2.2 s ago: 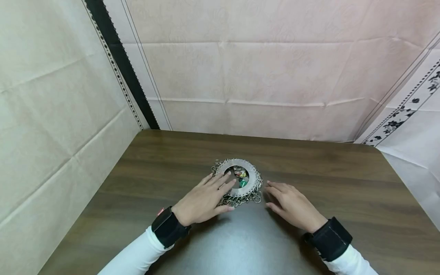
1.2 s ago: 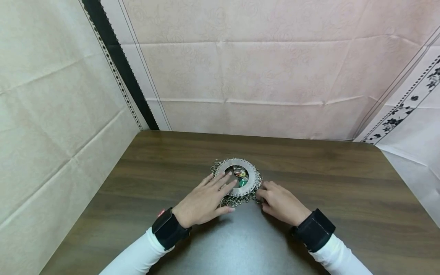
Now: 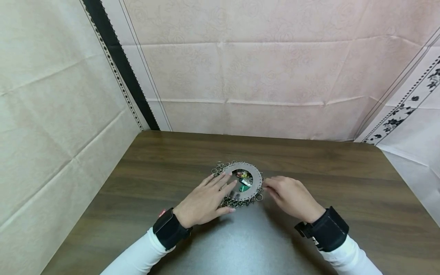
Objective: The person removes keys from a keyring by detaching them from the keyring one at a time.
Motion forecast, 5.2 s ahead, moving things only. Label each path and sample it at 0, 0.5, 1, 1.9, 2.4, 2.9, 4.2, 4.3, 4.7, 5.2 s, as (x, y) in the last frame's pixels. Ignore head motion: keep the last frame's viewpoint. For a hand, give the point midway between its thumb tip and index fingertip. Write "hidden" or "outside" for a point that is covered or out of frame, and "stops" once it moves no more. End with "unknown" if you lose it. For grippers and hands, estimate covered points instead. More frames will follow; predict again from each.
large metal keyring disc with clips and colored tagged keys: (241, 183) (244, 184) (247, 186) (257, 195) (257, 193) (255, 189) (249, 188) (248, 188) (246, 186) (245, 183)
left hand: (234, 196) (234, 196) (234, 195) (239, 188) (247, 174) (262, 159) (255, 159) (254, 157) (251, 154) (248, 152)
right hand: (263, 190) (264, 181) (268, 171) (267, 164) (267, 158) (265, 155) (263, 161) (264, 160) (270, 159) (262, 175)

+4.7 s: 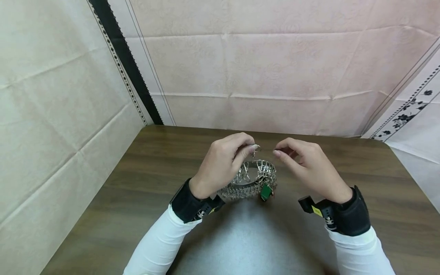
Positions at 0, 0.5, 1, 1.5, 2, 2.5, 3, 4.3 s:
large metal keyring disc with clips and colored tagged keys: (248, 180) (248, 177) (245, 176) (249, 174) (253, 169) (260, 161) (271, 155) (262, 155)
left hand: (254, 148) (251, 146) (248, 143) (246, 141) (239, 137) (241, 139) (249, 153) (243, 143)
right hand: (274, 154) (266, 170) (262, 178) (269, 164) (274, 161) (283, 154) (296, 148) (287, 150)

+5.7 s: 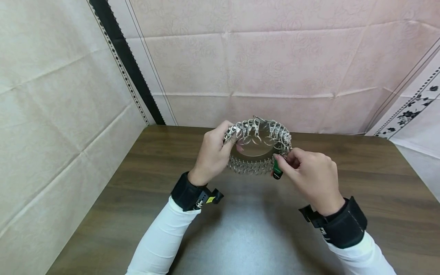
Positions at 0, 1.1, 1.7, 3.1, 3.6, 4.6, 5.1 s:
large metal keyring disc with clips and colored tagged keys: (256, 146) (254, 146) (256, 152) (270, 164) (274, 169) (273, 179) (270, 180)
left hand: (238, 135) (236, 136) (240, 139) (246, 151) (249, 157) (249, 174) (248, 162)
right hand: (282, 162) (293, 148) (299, 142) (303, 142) (301, 145) (294, 151) (287, 153)

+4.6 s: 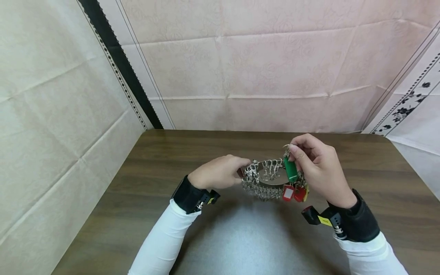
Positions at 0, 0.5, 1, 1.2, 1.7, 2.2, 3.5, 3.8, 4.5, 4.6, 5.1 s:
large metal keyring disc with clips and colored tagged keys: (269, 179) (265, 180) (259, 184) (259, 184) (257, 185) stops
left hand: (246, 175) (244, 163) (263, 158) (267, 160) (264, 160) (263, 157) (264, 156) (265, 156) (265, 160) (264, 160) (263, 156)
right hand: (288, 150) (281, 153) (273, 157) (271, 158) stops

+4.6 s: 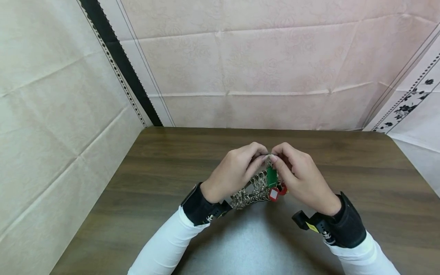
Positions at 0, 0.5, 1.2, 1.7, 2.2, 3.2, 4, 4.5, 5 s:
left hand: (265, 158) (264, 154) (265, 153) (264, 153) (264, 155) (259, 150) (262, 152) (260, 151) (257, 150)

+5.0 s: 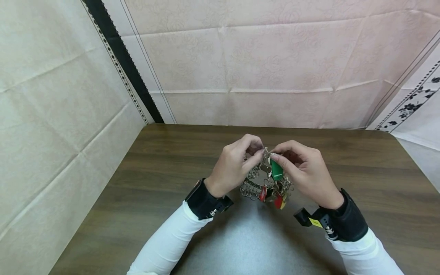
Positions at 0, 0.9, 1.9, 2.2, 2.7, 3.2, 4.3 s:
large metal keyring disc with clips and colored tagged keys: (263, 183) (266, 187) (267, 190) (267, 190) (269, 191) (267, 187) (267, 185)
left hand: (261, 148) (266, 154) (267, 160) (271, 159) (272, 160) (266, 155) (263, 152)

